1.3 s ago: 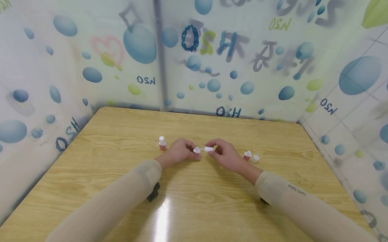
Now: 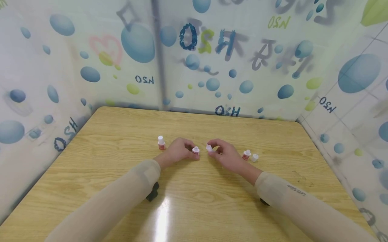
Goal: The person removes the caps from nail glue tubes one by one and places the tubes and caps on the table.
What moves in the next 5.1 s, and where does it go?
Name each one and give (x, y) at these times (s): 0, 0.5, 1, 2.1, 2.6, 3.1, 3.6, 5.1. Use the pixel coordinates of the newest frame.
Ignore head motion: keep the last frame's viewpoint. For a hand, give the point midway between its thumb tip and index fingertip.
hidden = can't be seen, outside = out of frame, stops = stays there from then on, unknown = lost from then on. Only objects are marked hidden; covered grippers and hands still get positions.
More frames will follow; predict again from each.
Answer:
left hand: (196, 155) (197, 154) (198, 154) (201, 154) (201, 154) (201, 142) (185, 123) (159, 143)
right hand: (204, 149) (204, 152) (205, 154) (205, 155) (205, 155) (207, 144) (189, 131) (155, 138)

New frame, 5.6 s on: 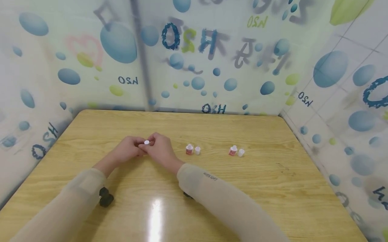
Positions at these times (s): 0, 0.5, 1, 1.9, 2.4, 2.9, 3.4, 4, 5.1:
left hand: (146, 150) (147, 152) (147, 155) (148, 157) (149, 155) (149, 155) (148, 156) (150, 154) (145, 158)
right hand: (140, 145) (140, 148) (141, 150) (141, 149) (141, 151) (141, 150) (144, 150) (143, 151) (141, 152)

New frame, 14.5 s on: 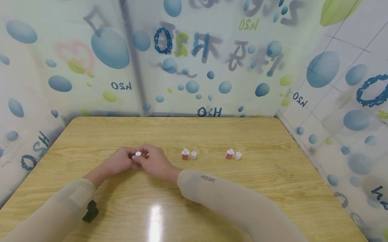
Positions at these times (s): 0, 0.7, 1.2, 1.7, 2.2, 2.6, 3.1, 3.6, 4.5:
white nail glue brush cap: (138, 154) (138, 154) (138, 155) (138, 154) (138, 154) (138, 154) (145, 149) (150, 155) (154, 156)
right hand: (131, 157) (132, 157) (131, 156) (131, 157) (131, 157) (132, 155) (137, 151) (144, 156) (148, 157)

